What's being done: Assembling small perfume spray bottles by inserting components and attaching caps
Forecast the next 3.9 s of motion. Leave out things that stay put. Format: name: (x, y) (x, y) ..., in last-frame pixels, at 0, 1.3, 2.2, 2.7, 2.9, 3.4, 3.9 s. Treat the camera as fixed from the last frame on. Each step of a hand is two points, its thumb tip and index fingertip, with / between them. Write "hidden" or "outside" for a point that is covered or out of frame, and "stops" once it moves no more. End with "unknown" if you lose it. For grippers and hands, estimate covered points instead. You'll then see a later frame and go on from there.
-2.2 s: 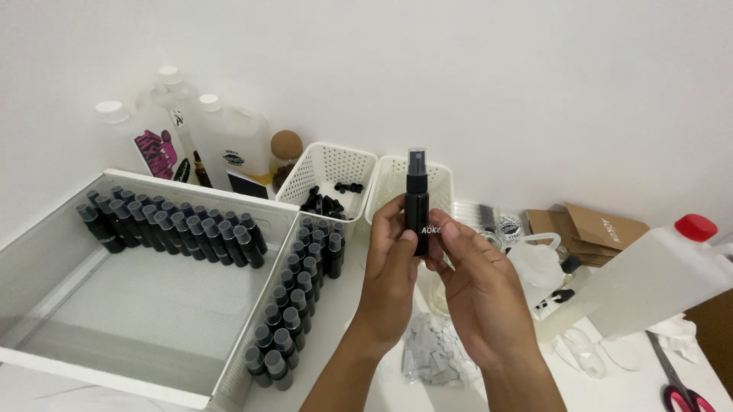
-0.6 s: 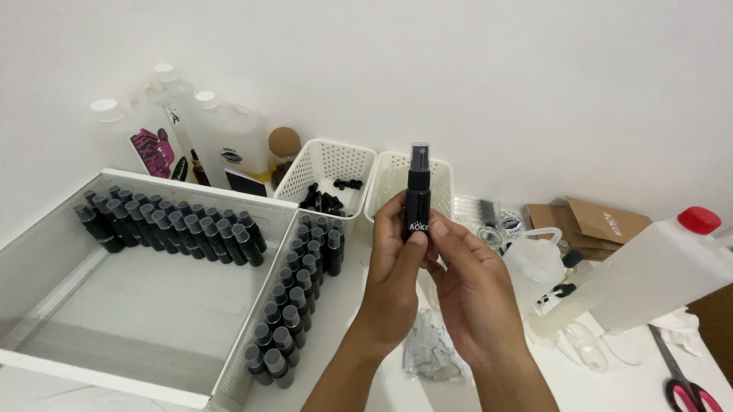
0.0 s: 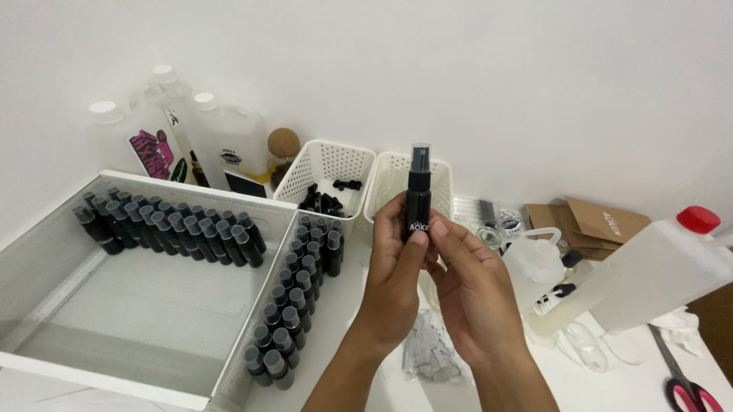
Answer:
black spray bottle with clear cap: (418, 197) (419, 197) (424, 198) (435, 203) (434, 202) (439, 206) (433, 211)
small clear label with white lettering: (419, 227) (418, 226) (420, 228) (424, 234) (424, 233) (421, 238) (418, 242)
left hand: (422, 235)/(417, 198) (422, 233)/(417, 199) (424, 234)/(425, 196) (426, 241)/(437, 199) (423, 240)/(438, 202) (419, 227)/(438, 203) (402, 223)/(422, 203)
right hand: (439, 227)/(425, 211) (440, 229)/(430, 216) (435, 232)/(432, 219) (442, 235)/(444, 233) (444, 232)/(439, 235) (437, 235)/(443, 233) (432, 239)/(432, 234)

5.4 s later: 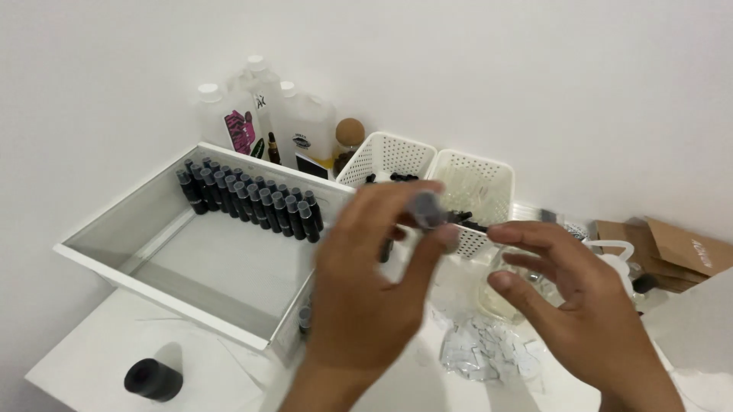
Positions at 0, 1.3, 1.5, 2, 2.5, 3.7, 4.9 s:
black spray bottle with clear cap: (421, 215) (198, 202) (201, 205) (196, 201) stops
left hand: (454, 228)/(443, 195) (186, 197)/(173, 178) (193, 180)/(184, 162) (379, 313)/(380, 294) (449, 379)/(455, 374) (442, 365)/(459, 364) (509, 258)/(514, 267)
right hand: (497, 274)/(491, 236) (578, 273)/(578, 236) (583, 274)/(586, 267) (519, 295)/(513, 288) (542, 358)/(540, 362) (541, 369)/(540, 370) (524, 264)/(525, 271)

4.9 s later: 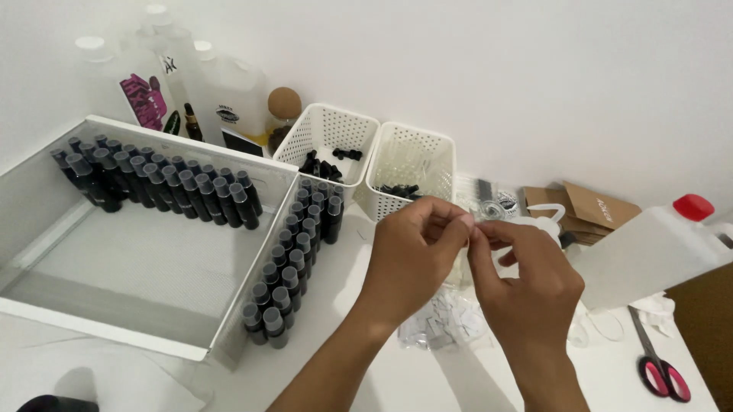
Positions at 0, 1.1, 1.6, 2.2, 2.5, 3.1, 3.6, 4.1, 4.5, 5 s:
small clear label with white lettering: (472, 223) (465, 186) (471, 185) (468, 193) (468, 194) (468, 195) (465, 192) (456, 190) (456, 190) (447, 195)
left hand: (468, 219)/(472, 228) (451, 195)/(469, 176) (444, 197)/(476, 175) (466, 191)/(475, 183) (463, 196)/(469, 186) (458, 193)/(470, 185) (462, 192)/(467, 191) (445, 186)/(449, 191) (440, 185)/(444, 191) (439, 194)/(447, 204)
right hand: (480, 224)/(482, 231) (474, 193)/(474, 184) (478, 194)/(477, 186) (476, 197)/(470, 193) (474, 203)/(470, 196) (473, 205)/(472, 199) (469, 200)/(466, 206) (462, 203)/(457, 211) (475, 197)/(479, 173) (454, 203)/(453, 194)

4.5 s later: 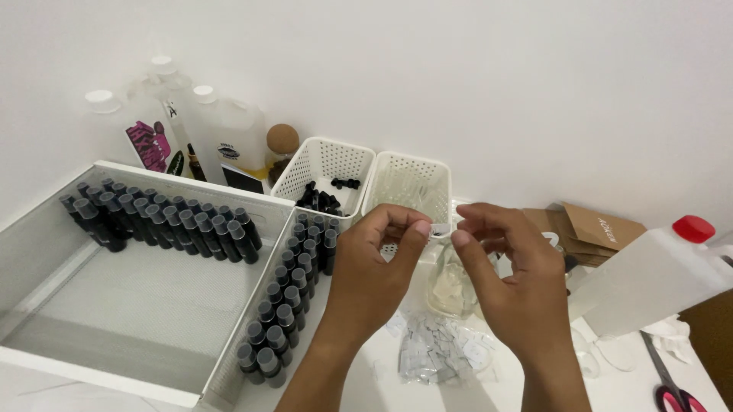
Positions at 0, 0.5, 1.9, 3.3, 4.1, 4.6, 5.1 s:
black spray bottle with clear cap: (271, 367) (271, 367) (271, 367) hidden (351, 359) (434, 223) (409, 188)
small clear label with white lettering: (440, 229) (432, 234) (443, 235) (479, 224) (487, 234) (495, 188) (497, 175)
left hand: (423, 225)/(429, 230) (424, 232)/(433, 242) (441, 240)/(436, 232) (317, 273)/(314, 260) (338, 353)/(325, 342) (432, 225)/(415, 170) (412, 203)/(420, 180)
right hand: (459, 236)/(463, 211) (439, 241)/(437, 234) (447, 247)/(475, 228) (488, 229)/(488, 223) (443, 291)/(458, 222) (450, 259)/(492, 206) (450, 234)/(492, 193)

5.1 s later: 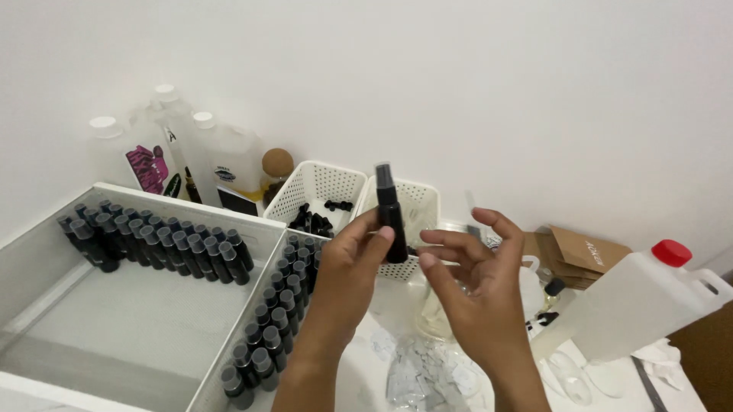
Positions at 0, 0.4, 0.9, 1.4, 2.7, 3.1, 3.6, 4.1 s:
black spray bottle with clear cap: (391, 214) (363, 217) (408, 219) (436, 230) (445, 234) stops
small clear label with white lettering: (472, 203) (462, 214) (435, 242) (433, 249) (440, 256) stops
left hand: (391, 229)/(401, 206) (352, 233)/(361, 215) (393, 228)/(410, 211) (418, 258)/(436, 223) (446, 269)/(456, 237) (444, 262)/(458, 236) (443, 262)/(459, 237) (441, 261)/(454, 233)
right hand: (427, 260)/(469, 220) (436, 252)/(465, 222) (447, 249)/(437, 245) (451, 254)/(445, 262) (456, 257)/(452, 271) stops

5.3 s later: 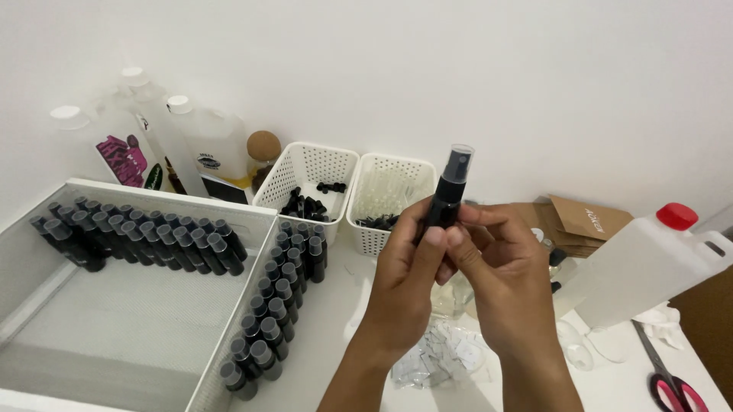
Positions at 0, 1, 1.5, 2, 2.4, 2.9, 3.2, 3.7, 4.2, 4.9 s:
black spray bottle with clear cap: (446, 203) (460, 210) (453, 210) (449, 211) (452, 212) (451, 210) (461, 205) (142, 238) (86, 256) (74, 253)
left hand: (441, 230)/(456, 205) (447, 236)/(452, 192) (443, 233)/(450, 192) (432, 230)/(450, 197) (431, 229)/(455, 199) (428, 225)/(455, 207) (434, 235)/(447, 194) (159, 236)/(149, 227) (73, 252)/(74, 237) (77, 251)/(57, 240)
right hand: (450, 234)/(456, 219) (466, 232)/(472, 221) (462, 231)/(463, 220) (458, 231)/(462, 228) (463, 232)/(468, 230) (477, 224)/(473, 217) (451, 241)/(459, 203) (543, 232)/(526, 250) (607, 275)/(585, 263) (619, 229)/(577, 270)

